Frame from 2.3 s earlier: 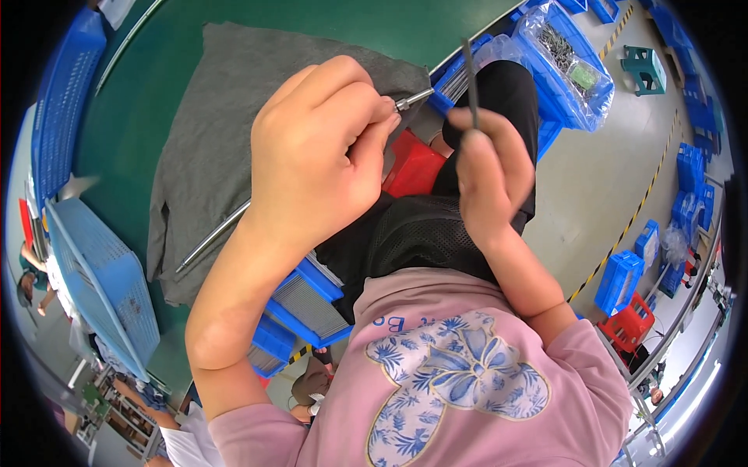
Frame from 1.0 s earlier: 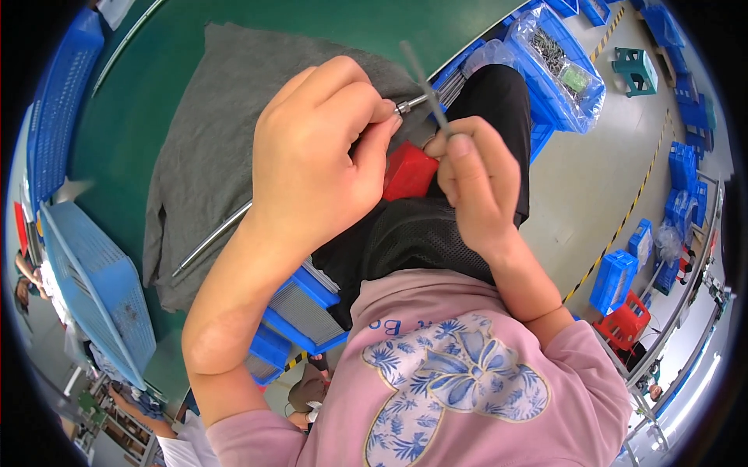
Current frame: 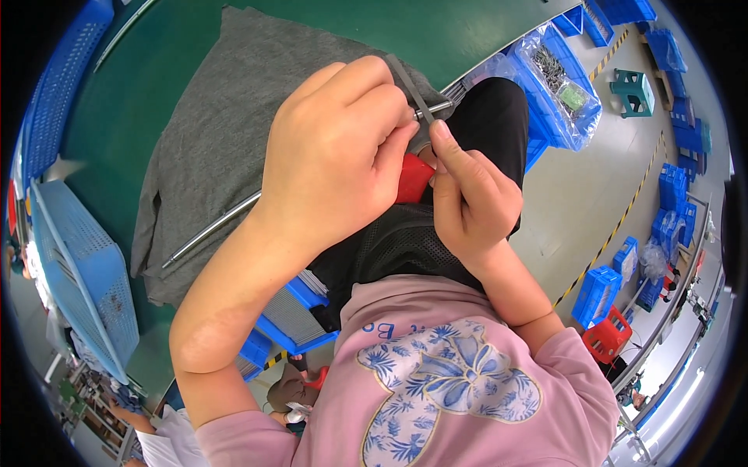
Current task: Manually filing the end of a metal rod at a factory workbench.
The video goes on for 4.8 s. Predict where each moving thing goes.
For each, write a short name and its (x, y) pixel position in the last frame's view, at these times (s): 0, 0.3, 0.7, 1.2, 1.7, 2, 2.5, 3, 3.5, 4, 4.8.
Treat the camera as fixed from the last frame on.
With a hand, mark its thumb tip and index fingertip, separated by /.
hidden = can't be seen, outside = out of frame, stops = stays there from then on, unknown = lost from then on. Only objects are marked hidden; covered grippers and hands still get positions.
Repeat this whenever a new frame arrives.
thin flat metal file: (415, 95) (409, 87) (425, 109) (428, 122) (429, 131) (430, 123) (424, 123) (418, 113) (501, 99) (490, 102) (478, 84)
left hand: (400, 125)/(394, 121) (397, 126)/(391, 126) (399, 125)/(394, 124) (395, 119)/(390, 121) (396, 121)/(391, 123) (400, 117)/(392, 119) (391, 116)/(383, 121) (387, 115)/(381, 120) (391, 122)/(382, 125) (390, 132)/(387, 129) (389, 129)/(389, 125)
right hand: (440, 163)/(433, 122) (442, 167)/(431, 125) (446, 174)/(438, 137) (415, 180)/(430, 146) (423, 176)/(420, 145) (429, 174)/(429, 142) (422, 178)/(424, 141) (446, 190)/(435, 150) (475, 150)/(491, 114) (419, 124)/(429, 119) (416, 118)/(421, 114)

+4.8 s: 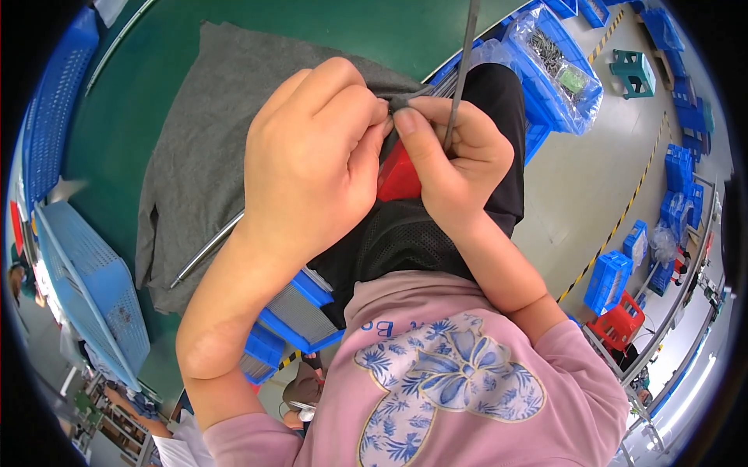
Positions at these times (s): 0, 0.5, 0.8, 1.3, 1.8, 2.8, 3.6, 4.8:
long shiny metal rod: (237, 219) (223, 228) (228, 223) (229, 222) (220, 227) (224, 231) (222, 231) (358, 302)
thin flat metal file: (463, 72) (486, 88) (428, 92) (396, 101) (374, 74) (451, 132) (436, 97) (578, 35)
left hand: (374, 127)/(371, 123) (368, 117)/(368, 112) (372, 126)/(368, 122) (372, 126)/(369, 122) (369, 128)/(365, 124) (361, 116)/(358, 114) (349, 126)/(351, 116) (433, 191)/(461, 204)
right hand: (400, 114)/(406, 109) (473, 141)/(445, 150) (446, 145)/(420, 177) (416, 155)/(409, 182) (408, 137)/(402, 169) (460, 180)/(444, 189) (399, 133)/(417, 126) (524, 157)/(482, 120)

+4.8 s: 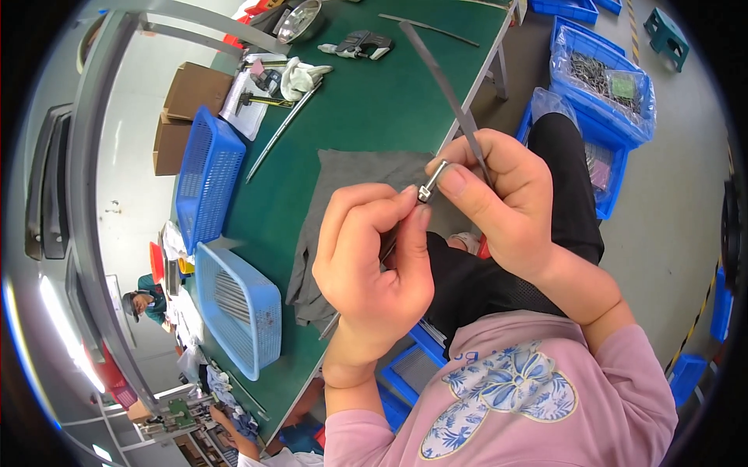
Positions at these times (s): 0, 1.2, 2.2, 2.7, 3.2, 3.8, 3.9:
long shiny metal rod: (385, 250) (361, 263) (358, 264) (358, 261) (353, 266) stops
thin flat metal file: (450, 96) (442, 178) (437, 177) (446, 185) (441, 180) (460, 159) (461, 156)
left hand: (415, 203)/(408, 200) (432, 199)/(427, 190) (427, 203)/(425, 192) (426, 201)/(424, 192) stops
right hand: (446, 173)/(431, 167) (460, 205)/(454, 209) (454, 206)/(451, 213) (453, 204)/(449, 211) (453, 203)/(448, 209) (460, 187)/(458, 187) (448, 184)/(449, 182)

